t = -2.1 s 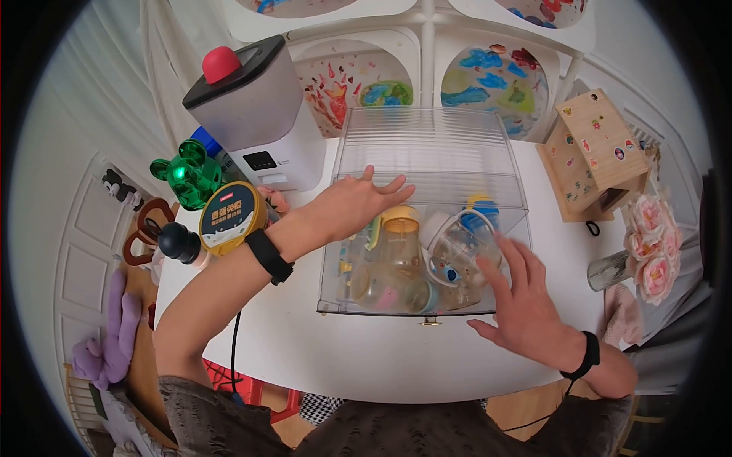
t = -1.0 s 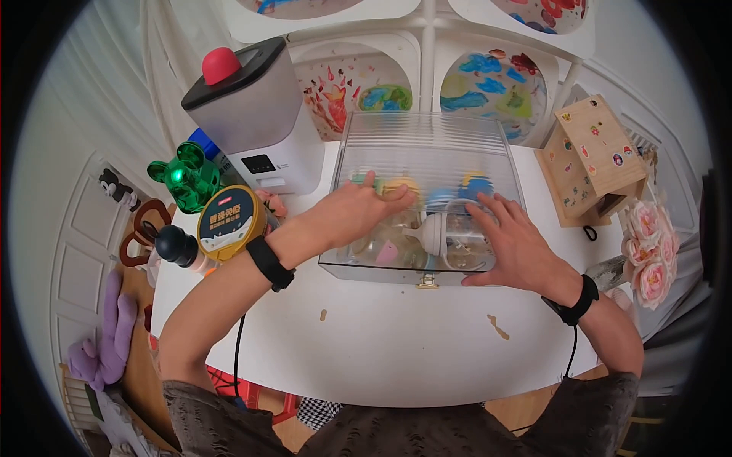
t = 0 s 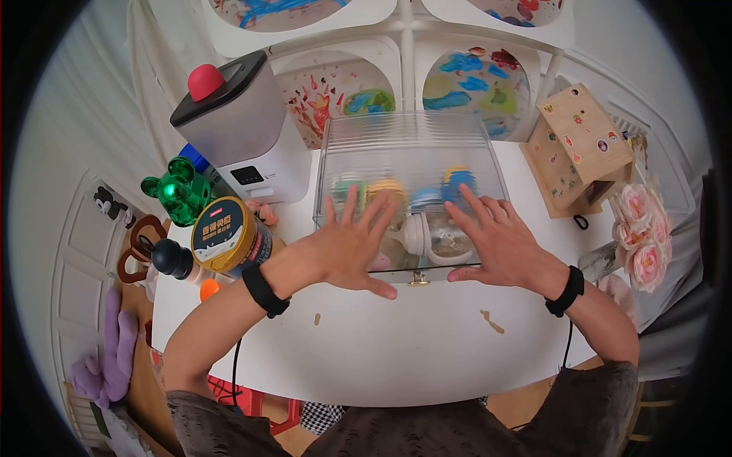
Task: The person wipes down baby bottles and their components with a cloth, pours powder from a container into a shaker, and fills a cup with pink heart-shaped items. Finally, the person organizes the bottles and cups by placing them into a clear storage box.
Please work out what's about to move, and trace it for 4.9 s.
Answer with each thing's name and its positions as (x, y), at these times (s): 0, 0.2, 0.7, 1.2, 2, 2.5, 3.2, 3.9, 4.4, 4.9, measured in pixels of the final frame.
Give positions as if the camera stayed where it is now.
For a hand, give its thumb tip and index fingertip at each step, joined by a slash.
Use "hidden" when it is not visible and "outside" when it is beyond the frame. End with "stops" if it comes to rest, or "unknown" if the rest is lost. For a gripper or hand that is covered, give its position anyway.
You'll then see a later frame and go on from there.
clear plastic drawer with gold knob: (412, 231) (414, 228) (414, 214) (413, 211) (414, 209) (417, 208) (413, 223) stops
white nipple cap with straw: (414, 235) (414, 235) (414, 235) (414, 235) (414, 235) (414, 235) (429, 223) (486, 210) (491, 213) (478, 217)
wide clear baby bottle body: (450, 239) (450, 239) (450, 239) (450, 213) (462, 220) (469, 223) (471, 216) (483, 220) (494, 222) (481, 226)
clear baby bottle with pink print: (383, 256) (383, 256) (383, 256) (383, 256) (383, 256) (383, 256) (383, 256) (383, 256) (383, 256) (374, 231)
left hand: (386, 288)/(388, 202) (382, 279)/(386, 201) (387, 256)/(379, 203) (388, 254)/(381, 204) (408, 248)/(383, 200) (408, 255)/(390, 199) (488, 242)/(481, 211) (466, 228)/(454, 203) (462, 247)/(452, 216) (365, 255)/(362, 219)
right hand: (451, 279)/(453, 205) (452, 274)/(455, 205) (452, 253)/(451, 200) (467, 234)/(461, 194) (465, 223)/(465, 195) (474, 217)/(476, 191) (494, 213)/(491, 198) (493, 212)/(486, 196) (486, 229)/(480, 200) (471, 243)/(469, 205)

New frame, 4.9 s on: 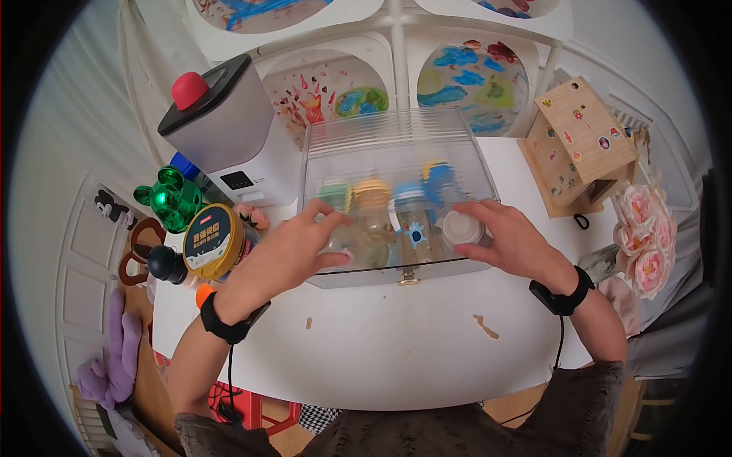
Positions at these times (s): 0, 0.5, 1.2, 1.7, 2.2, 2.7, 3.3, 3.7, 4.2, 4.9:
white nipple cap with straw: (461, 227) (447, 231) (451, 229) (466, 222) (465, 222) (483, 217) (479, 266) (497, 221) (556, 226) (610, 210)
wide clear baby bottle body: (457, 243) (449, 245) (451, 245) (459, 242) (456, 241) (454, 227) (453, 241) (468, 216) (494, 214) (484, 233)
clear baby bottle with pink print: (347, 246) (298, 240) (343, 255) (361, 255) hidden hidden hidden hidden hidden (351, 249)
light blue bottle collar ring: hidden (346, 244) (390, 252) (402, 254) hidden hidden hidden hidden hidden hidden
left hand: (349, 263)/(347, 226) (300, 252)/(290, 209) (350, 266)/(337, 234) (362, 262)/(344, 232) (418, 249)/(403, 209) (459, 257)/(467, 199) (430, 267)/(457, 234) (460, 236)/(484, 189) (472, 241)/(493, 186) (469, 250)/(483, 212)
right hand: (461, 249)/(459, 209) (444, 240)/(444, 215) (452, 238)/(452, 213) (461, 246)/(467, 206) (461, 247)/(475, 206) (475, 261)/(473, 188) (501, 281)/(457, 265) (492, 253)/(508, 193) (555, 253)/(550, 203) (597, 237)/(610, 174)

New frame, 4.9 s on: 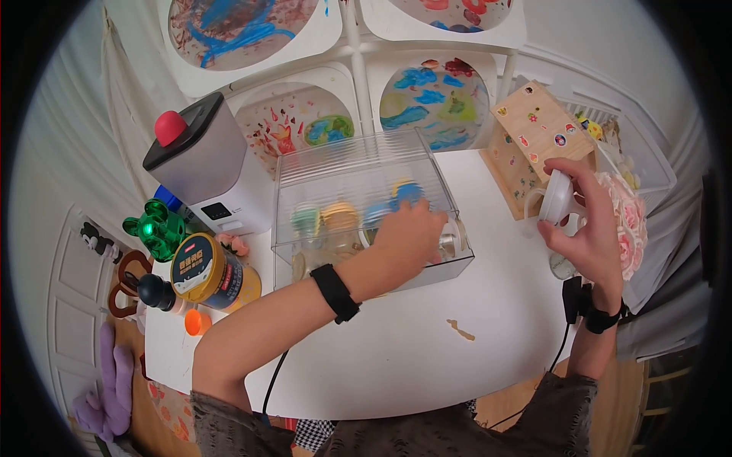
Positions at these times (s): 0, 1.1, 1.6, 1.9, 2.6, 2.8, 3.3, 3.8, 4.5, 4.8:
white nipple cap with straw: (557, 200) (501, 195) (386, 235) (371, 243) stops
wide clear baby bottle body: (444, 241) (432, 246) hidden hidden hidden hidden (414, 246) stops
clear baby bottle with pink print: (320, 264) (320, 264) (317, 270) (314, 273) (307, 270) (309, 268) (323, 266) (332, 273) (317, 269) (317, 266)
left hand: (431, 258)/(441, 221) (403, 258)/(401, 240) (309, 282)/(306, 248) (310, 284)/(306, 249) (304, 266)/(296, 246) (307, 264)/(298, 238) (321, 255)/(305, 223) (319, 259)/(311, 236) (313, 262)/(292, 228) (305, 252)/(297, 226)
right hand: (548, 228)/(552, 167) (489, 222)/(494, 160) (388, 253)/(374, 208) (385, 263)/(353, 235) (380, 273)/(383, 251) (377, 280)/(376, 250) (404, 251)/(397, 216) (427, 250)/(412, 232) (409, 251)/(411, 216) (416, 241)/(416, 215)

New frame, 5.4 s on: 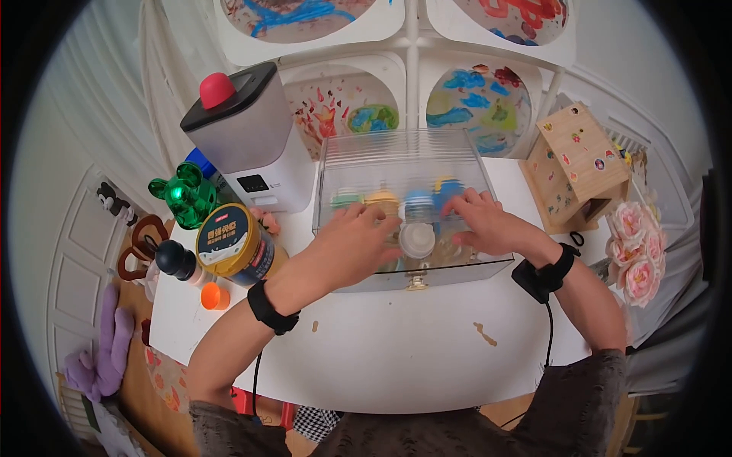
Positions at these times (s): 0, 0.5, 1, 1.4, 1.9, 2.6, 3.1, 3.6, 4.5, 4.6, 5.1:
clear baby bottle with pink print: (356, 249) (344, 245) (335, 244) (382, 233) (360, 238) (369, 226) (375, 232) (390, 232) (394, 239) (387, 247) (377, 250)
light blue bottle collar ring: hidden hidden hidden (363, 259) (331, 244) (332, 242) (331, 239) (339, 231) (333, 233) (343, 243) (354, 239)
left hand: (395, 254)/(396, 222) (333, 253)/(327, 219) (339, 285)/(317, 235) (338, 277)/(322, 238) (339, 264)/(327, 221) (371, 275)/(339, 214) (348, 266)/(343, 224) (354, 248)/(346, 200) (342, 260)/(335, 212) (354, 272)/(353, 222) (343, 267)/(349, 227)
right hand: (455, 241)/(448, 214) (429, 239)/(427, 210) (342, 266)/(339, 221) (394, 245)/(410, 209) (401, 218)/(413, 202) (393, 212)/(396, 199) (397, 246)/(400, 206) (406, 241)/(403, 209) (439, 264)/(416, 216) (430, 276)/(403, 233) (405, 265)/(394, 228)

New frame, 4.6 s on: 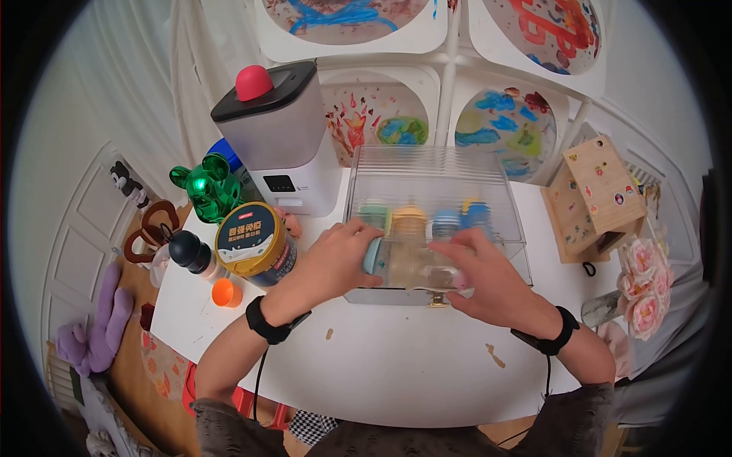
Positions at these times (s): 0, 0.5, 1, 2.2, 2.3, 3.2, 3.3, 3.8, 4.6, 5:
left hand: (381, 286)/(384, 235) (370, 280)/(380, 240) (375, 276)/(386, 245) (406, 271)/(403, 223) (405, 271)/(400, 224) (423, 295)/(431, 238) (422, 295)/(430, 239) (427, 290)/(428, 236) (429, 278)/(418, 234) (422, 286)/(414, 236)
right hand: (456, 296)/(436, 253) (433, 283)/(425, 245) (432, 281)/(435, 248) (476, 305)/(486, 229) (473, 301)/(486, 225) (470, 246)/(470, 222) (471, 243)/(472, 219) (487, 296)/(492, 233) (484, 278)/(499, 235) (482, 289)/(496, 233)

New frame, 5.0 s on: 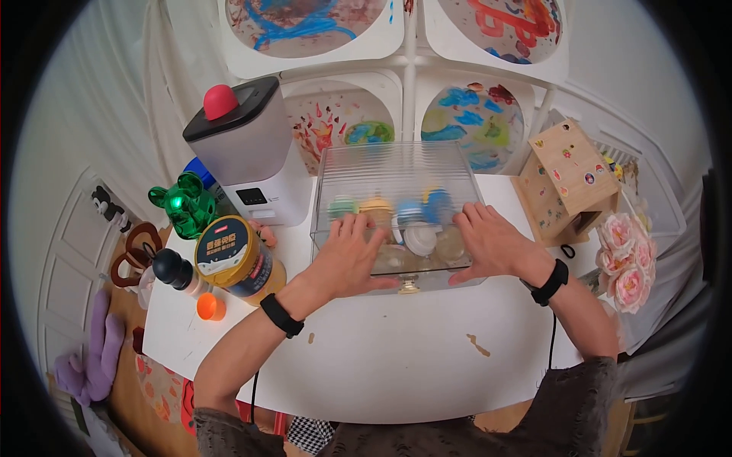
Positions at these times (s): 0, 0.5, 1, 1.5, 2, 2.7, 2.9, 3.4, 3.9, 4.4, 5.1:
clear plastic drawer with gold knob: (400, 241) (403, 244) (402, 250) (404, 247) (404, 247) (404, 247) (404, 247) (404, 247) (404, 247) (400, 257) (392, 312)
clear baby bottle with pink print: (392, 259) (392, 259) (392, 259) (392, 259) (357, 266) (365, 268) (393, 262) stops
light blue bottle collar ring: hidden (349, 246) (349, 246) (350, 248) (341, 252) (347, 229) (368, 233) (500, 220) (480, 238) hidden hidden
left hand: (393, 282)/(381, 235) (411, 285)/(409, 274) (412, 289)/(411, 280) (335, 268)/(351, 241) (326, 269)/(346, 237) (347, 255)/(353, 207) (370, 259)/(369, 212) (385, 298)/(389, 248) (366, 294)/(384, 247) (381, 300)/(394, 291) (373, 375)/(380, 367)
right hand: (453, 280)/(462, 224) (447, 253)/(466, 228) (450, 250)/(463, 236) (427, 254)/(434, 230) (371, 278)/(370, 253) (379, 273)/(367, 249) (396, 260)/(394, 219) (492, 234)/(493, 200) (477, 258)/(476, 228) (473, 234)/(465, 208) (468, 250)/(465, 225)

